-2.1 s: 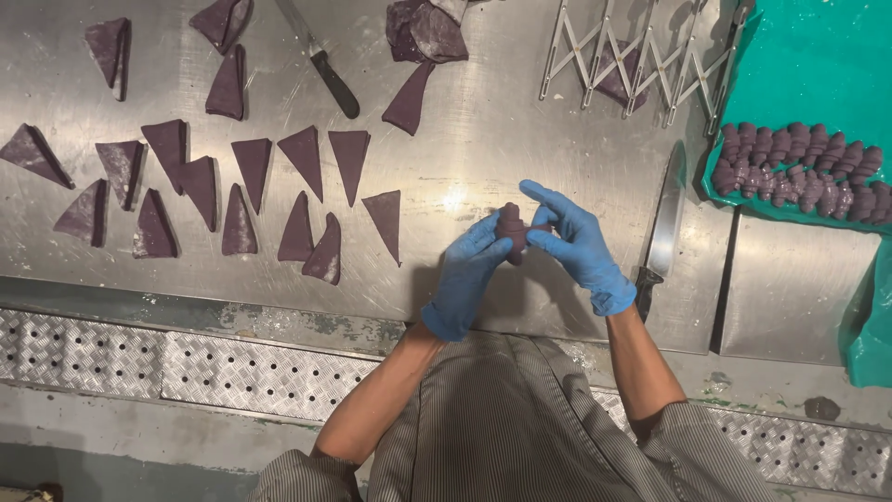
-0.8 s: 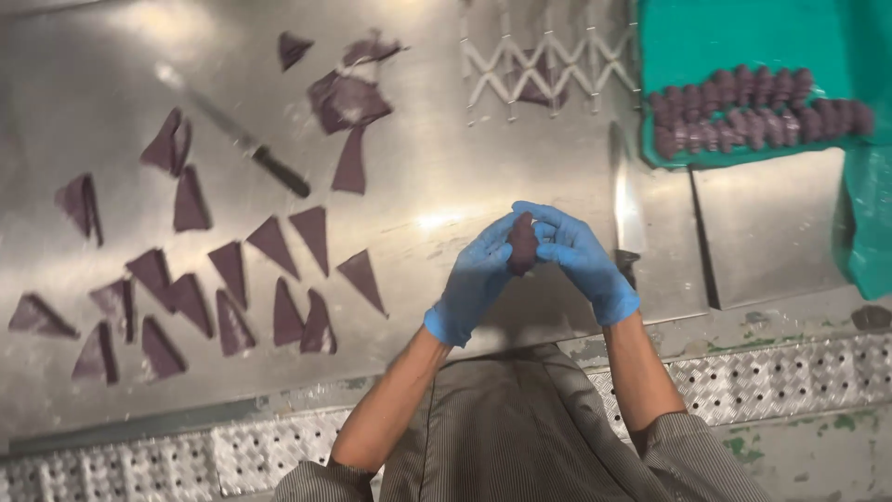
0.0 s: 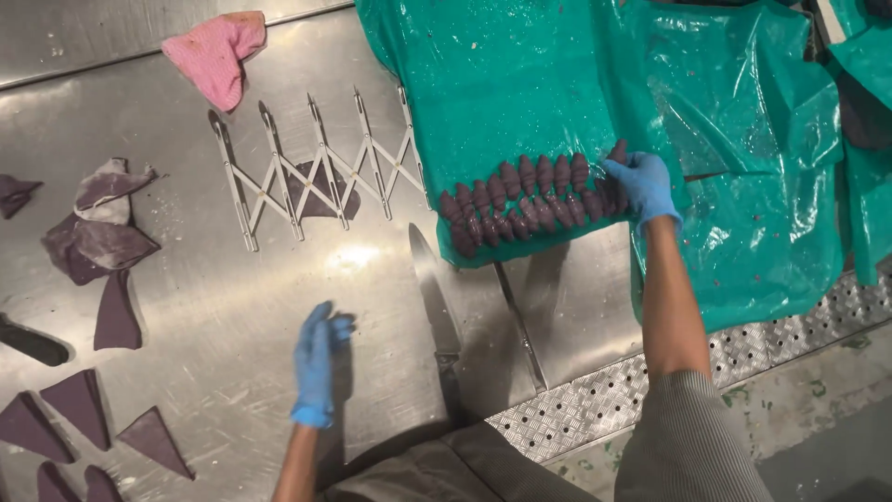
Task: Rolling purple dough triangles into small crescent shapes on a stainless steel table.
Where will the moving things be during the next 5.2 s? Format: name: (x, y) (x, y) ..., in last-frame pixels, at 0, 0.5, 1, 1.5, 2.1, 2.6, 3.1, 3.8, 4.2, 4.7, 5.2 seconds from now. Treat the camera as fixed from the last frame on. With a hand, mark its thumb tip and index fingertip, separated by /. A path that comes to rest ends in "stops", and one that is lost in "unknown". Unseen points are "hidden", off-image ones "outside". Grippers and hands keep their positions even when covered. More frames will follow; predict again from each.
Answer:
rolled purple dough crescent: (616, 158) (598, 167) hidden hidden hidden hidden hidden hidden hidden hidden hidden
purple dough triangle: (153, 439) (153, 439) (160, 465) (184, 438) (214, 404) (276, 383) (267, 358) (255, 319) (261, 352) (274, 347) (260, 354)
left hand: (326, 323)/(328, 304) (245, 378)/(240, 361) (147, 466)/(128, 444) unknown
right hand: (601, 164)/(612, 170) (594, 170)/(604, 168) (582, 142)/(577, 141) (389, 361)/(393, 359) (257, 425)/(244, 408) (269, 366)/(262, 364) (244, 341)/(247, 349) (188, 216)/(188, 227) (299, 373)/(287, 355) (300, 384)/(302, 374) (302, 399)/(287, 384)

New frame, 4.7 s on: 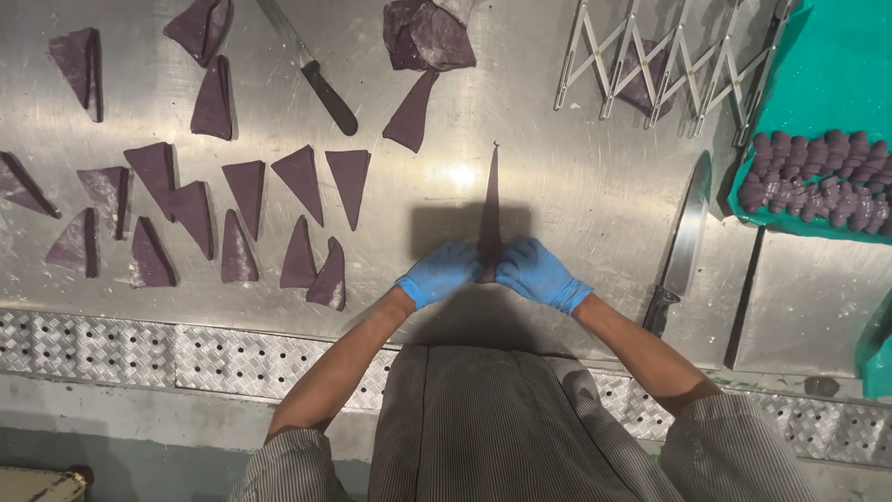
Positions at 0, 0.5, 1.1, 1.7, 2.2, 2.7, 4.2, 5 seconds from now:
purple dough triangle: (489, 234) (486, 235) (487, 230) (483, 225) (483, 212) (503, 198) (539, 251) (750, 251)
left hand: (467, 273)/(469, 270) (466, 282)/(473, 266) (480, 265)/(477, 246) (473, 265)/(475, 249) (477, 245)/(478, 219) (497, 208)/(499, 188) (539, 266)/(554, 247) (749, 238)/(768, 229)
right hand: (499, 280)/(503, 271) (501, 293)/(499, 273) (490, 265)/(500, 248) (486, 268)/(483, 253) (485, 241)/(487, 222) (505, 216)/(527, 163) (559, 261)/(562, 213) (757, 259)/(750, 233)

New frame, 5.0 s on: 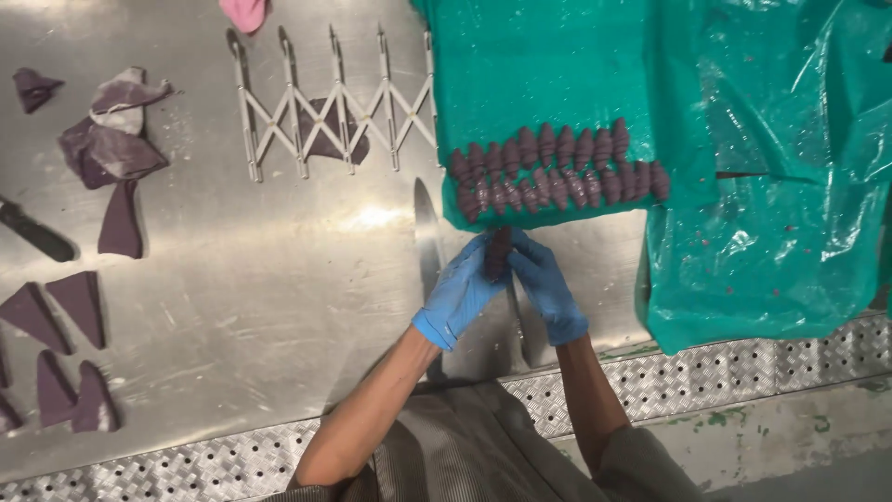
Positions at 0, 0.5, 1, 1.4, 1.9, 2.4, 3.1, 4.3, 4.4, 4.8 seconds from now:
purple dough triangle: (498, 252) (657, 144) (645, 152) hidden hidden hidden hidden hidden hidden hidden
purple dough triangle: (120, 223) (120, 223) (120, 223) (120, 223) (176, 297) (175, 334) (196, 350) (241, 349) (233, 344) (236, 324)
purple dough triangle: hidden hidden hidden hidden hidden hidden (97, 367) (35, 399) stops
left hand: (481, 245)/(498, 230) (411, 234)/(420, 225) (212, 352)/(210, 344) (141, 303)/(105, 286) (181, 300)/(183, 289) (154, 356)/(166, 347) (163, 367)/(171, 354) (255, 401)/(241, 383) (272, 402)/(245, 371) (290, 396)/(259, 355)
right hand: (511, 256)/(502, 233) (649, 146)/(653, 150) (653, 139)/(666, 152) (416, 254)/(424, 229) (170, 346)/(169, 314) (187, 346)/(190, 340) (324, 276)/(318, 280) (230, 340)/(227, 329) (231, 339)/(229, 330) (214, 288)/(216, 292)

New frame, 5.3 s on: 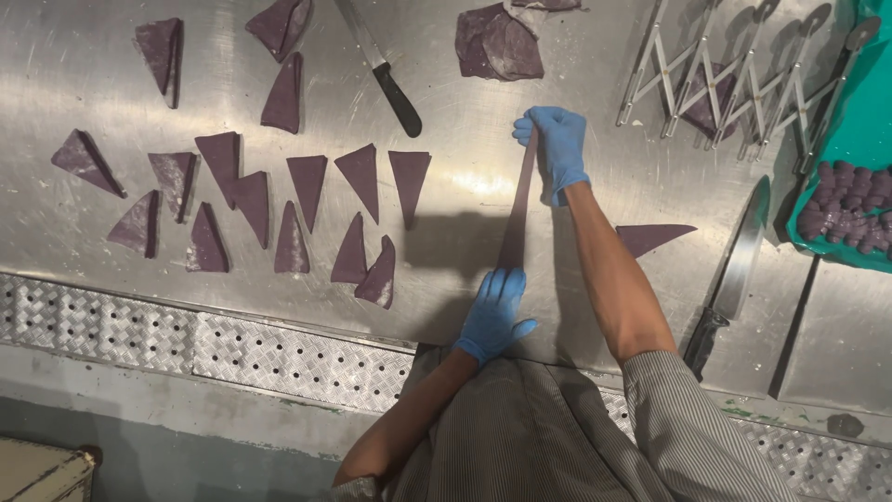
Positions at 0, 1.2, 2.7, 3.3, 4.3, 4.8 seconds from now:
purple dough triangle: (517, 216) (501, 247) (501, 238) (503, 239) (519, 246) (530, 260)
left hand: (539, 322)/(521, 273) (484, 278)/(488, 256) (491, 275)/(493, 257) (499, 273)/(501, 248) (512, 260)/(523, 248) (524, 273)/(535, 250)
right hand: (532, 111)/(526, 115) (511, 291)/(513, 278) (502, 277)/(505, 259) (505, 272)/(507, 251) (527, 260)/(526, 220) (538, 270)/(538, 229)

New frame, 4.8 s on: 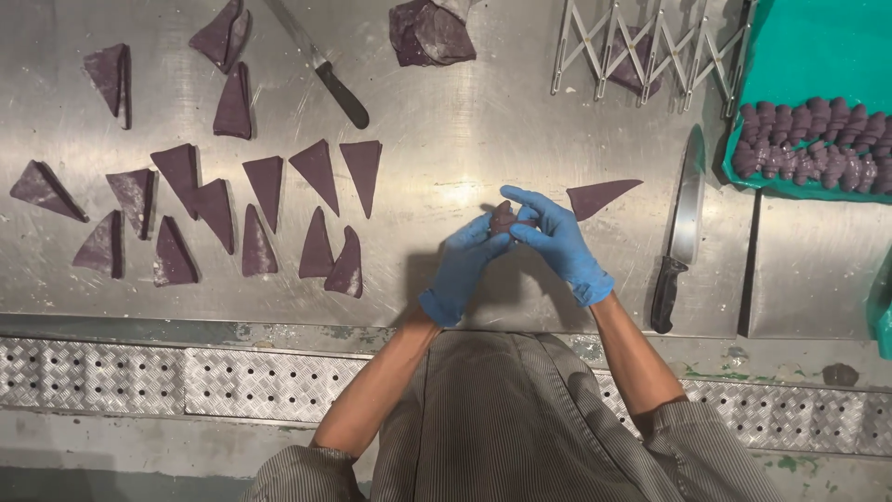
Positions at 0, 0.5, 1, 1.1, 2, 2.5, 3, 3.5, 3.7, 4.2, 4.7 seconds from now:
purple dough triangle: (503, 220) (509, 223) (527, 223) (554, 218) outside outside outside hidden hidden hidden hidden
purple dough triangle: (596, 197) (596, 197) (596, 197) (596, 197) (596, 197) (544, 219) (575, 210) (510, 249) (488, 244) (476, 228) (481, 191)
left hand: (500, 236)/(507, 214) (497, 232)/(507, 212) (518, 240)/(532, 223) (536, 239)/(553, 225) (621, 202)/(589, 162) (540, 222)/(523, 199) (573, 220)/(562, 200) (499, 266)/(491, 250) (477, 264)/(463, 252) (507, 296)/(486, 251) (521, 298)/(501, 253)
right hand: (513, 233)/(507, 194) (521, 231)/(516, 193) (536, 234)/(536, 200) (551, 233)/(551, 202) outside outside (650, 258)/(631, 255) (518, 229)/(505, 224) (491, 223)/(482, 220) (474, 207)/(466, 208) (469, 111)/(466, 118)

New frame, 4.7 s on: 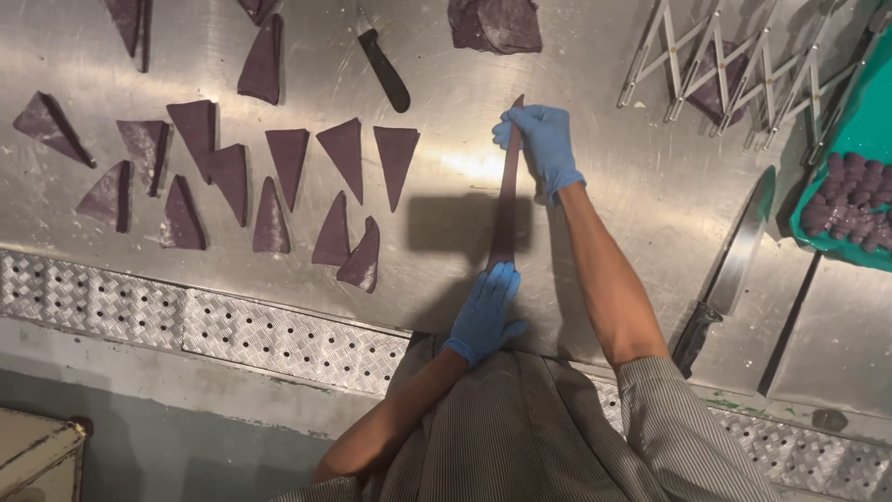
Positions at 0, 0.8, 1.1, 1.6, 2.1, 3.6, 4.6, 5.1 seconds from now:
purple dough triangle: (506, 202) (499, 230) (495, 232) (495, 223) (494, 230) (496, 211) (522, 215) (552, 250)
left hand: (527, 326)/(515, 273) (471, 289)/(475, 266) (465, 277)/(479, 264) (487, 267)/(489, 251) (475, 280)/(483, 265) (491, 253)/(490, 233) (513, 228)/(515, 207) (542, 257)/(549, 233)
right hand: (510, 111)/(505, 118) (519, 287)/(520, 261) (510, 285)/(508, 268) (502, 273)/(503, 261) (503, 282)/(504, 265) (499, 253)/(498, 233) (517, 238)/(529, 183) (566, 262)/(561, 213)

